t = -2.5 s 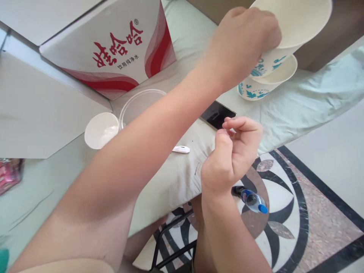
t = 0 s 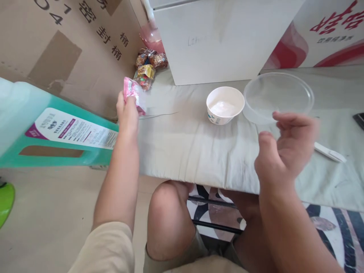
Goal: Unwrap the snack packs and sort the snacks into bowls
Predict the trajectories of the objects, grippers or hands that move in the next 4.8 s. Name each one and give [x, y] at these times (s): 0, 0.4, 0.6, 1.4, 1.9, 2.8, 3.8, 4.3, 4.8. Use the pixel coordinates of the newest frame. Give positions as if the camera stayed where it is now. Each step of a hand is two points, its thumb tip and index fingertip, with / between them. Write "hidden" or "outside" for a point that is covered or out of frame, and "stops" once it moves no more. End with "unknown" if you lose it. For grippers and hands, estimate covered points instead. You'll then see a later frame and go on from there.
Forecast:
pink snack packets: [135, 94] [237, 149] [252, 142] [254, 135] [243, 140] [234, 131] [233, 147] [248, 157] [247, 153]
clear plastic wrap: [135, 94] [255, 163] [279, 154] [281, 134] [266, 144] [254, 134] [246, 149] [270, 160] [284, 158]
white utility knife: [328, 152] [328, 152] [328, 152] [305, 137] [305, 142] [240, 144] [281, 142] [304, 151] [304, 151]
left hand: [139, 92]/[136, 91] [222, 133]/[230, 143] [261, 138]/[253, 133] [260, 136]/[248, 130] [249, 140]/[234, 133] [237, 134]/[223, 129] [223, 144]/[218, 140] [238, 158]/[239, 145] [228, 145]/[230, 148]
right hand: [263, 135]/[272, 119] [239, 150]/[243, 133] [255, 144]/[260, 129] [300, 139]/[300, 130] [303, 148]/[299, 143] [243, 153]/[243, 166] [283, 144]/[281, 136] [272, 159]/[264, 160] [288, 154]/[288, 158]

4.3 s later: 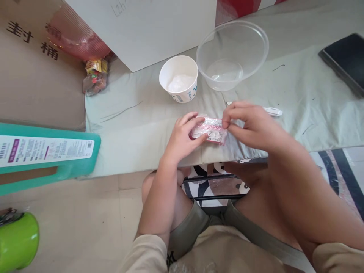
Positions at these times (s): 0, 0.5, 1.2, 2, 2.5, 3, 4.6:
clear plastic wrap: [210, 129] [220, 122] [207, 125] [207, 118] [202, 121] [201, 140] [218, 136]
left hand: [204, 134]/[204, 120] [191, 124]/[192, 126] [194, 125]/[189, 122] [181, 120]/[180, 112] [175, 112]/[170, 114] [165, 120]/[162, 110] [175, 115]/[171, 120]
right hand: [229, 126]/[224, 129] [250, 117]/[248, 121] [224, 122]/[220, 125] [230, 117]/[225, 108] [225, 132]/[220, 134] [212, 179]/[226, 189] unknown

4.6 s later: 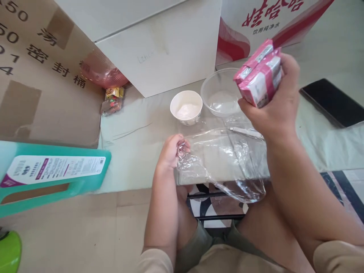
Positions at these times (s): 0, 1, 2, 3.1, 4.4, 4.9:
clear plastic wrap: [222, 158] [223, 163] [203, 154] [205, 143] [207, 157] [209, 176]
left hand: [184, 138]/[180, 142] [205, 181]/[203, 162] [186, 169]/[186, 166] [170, 137]/[172, 146] [194, 151]/[181, 150] [201, 175]/[191, 168]

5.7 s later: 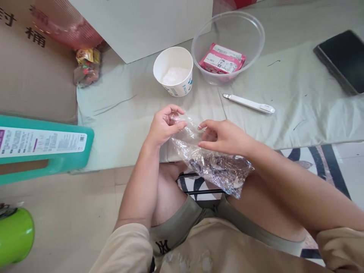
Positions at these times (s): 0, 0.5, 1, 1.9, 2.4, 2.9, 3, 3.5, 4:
clear plastic wrap: [209, 158] [203, 115] [197, 127] [205, 132] [201, 127] [198, 124] [203, 124] [203, 114] [202, 121]
left hand: [190, 125]/[181, 115] [162, 109]/[191, 116] [186, 120]/[189, 116] [178, 109]/[181, 121] [185, 123]/[180, 111] [188, 120]/[186, 100] [195, 122]/[195, 113] [194, 114]/[193, 112] [180, 106]/[180, 115]
right hand: [200, 143]/[198, 133] [208, 113]/[213, 116] [207, 117]/[209, 114] [218, 119]/[215, 128] [228, 106]/[222, 99] [213, 123]/[211, 120] [216, 118]/[215, 112] [206, 120]/[213, 118] [220, 111]/[219, 121]

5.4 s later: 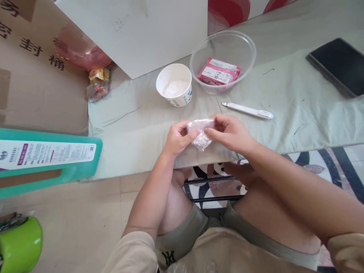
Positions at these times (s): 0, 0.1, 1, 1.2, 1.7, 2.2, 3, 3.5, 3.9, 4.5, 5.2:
clear plastic wrap: [201, 132] [201, 127] hidden hidden [175, 85] stops
white utility knife: [248, 111] [248, 111] [248, 111] [248, 111] [248, 111] [248, 111] [248, 111] [248, 111] [242, 110] [202, 119] [204, 127]
red and salmon snack packets: [98, 90] [98, 90] [98, 90] [98, 90] [90, 89] [93, 96] [193, 120] [201, 108] [184, 118] [193, 113] [195, 124]
clear plastic wrap: [98, 90] [98, 90] [98, 90] [98, 90] [90, 89] [92, 96] [194, 120] [201, 106] [183, 116] [193, 109] [195, 122]
left hand: [205, 131]/[198, 132] [206, 136]/[199, 128] [178, 91]/[178, 83] [167, 86]/[169, 85] [113, 104]/[109, 91] [114, 100]/[110, 90] [181, 112]/[177, 107] [204, 116]/[197, 108] [183, 115]/[172, 107] [197, 114]/[186, 111] unknown
right hand: [203, 131]/[206, 126] [205, 127]/[208, 128] [202, 118]/[202, 124] [190, 124]/[192, 129] [150, 139]/[149, 137] [152, 133]/[152, 132] [208, 125]/[202, 116] [208, 120]/[204, 104] [239, 113]/[241, 105] [197, 123]/[200, 128] [205, 132]/[210, 139]

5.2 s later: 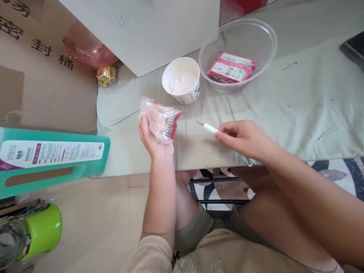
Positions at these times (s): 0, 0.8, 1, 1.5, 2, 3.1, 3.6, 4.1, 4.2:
white utility knife: [213, 130] [262, 112] stops
red and salmon snack packets: [203, 126] [205, 137] [203, 133] [205, 132] [201, 134] [202, 133] [195, 135] [200, 134] [210, 124]
clear plastic wrap: [203, 125] [204, 139] [209, 133] [209, 132] [207, 132] [202, 130] [212, 112] [212, 127] [208, 143]
right hand: [214, 135]/[219, 142] [223, 133]/[209, 129] [245, 116]/[240, 117] [243, 124]/[232, 113] [248, 103]/[246, 108] [214, 150]/[212, 147] [205, 141]/[198, 125] [212, 138]/[196, 134] [223, 125]/[206, 120]

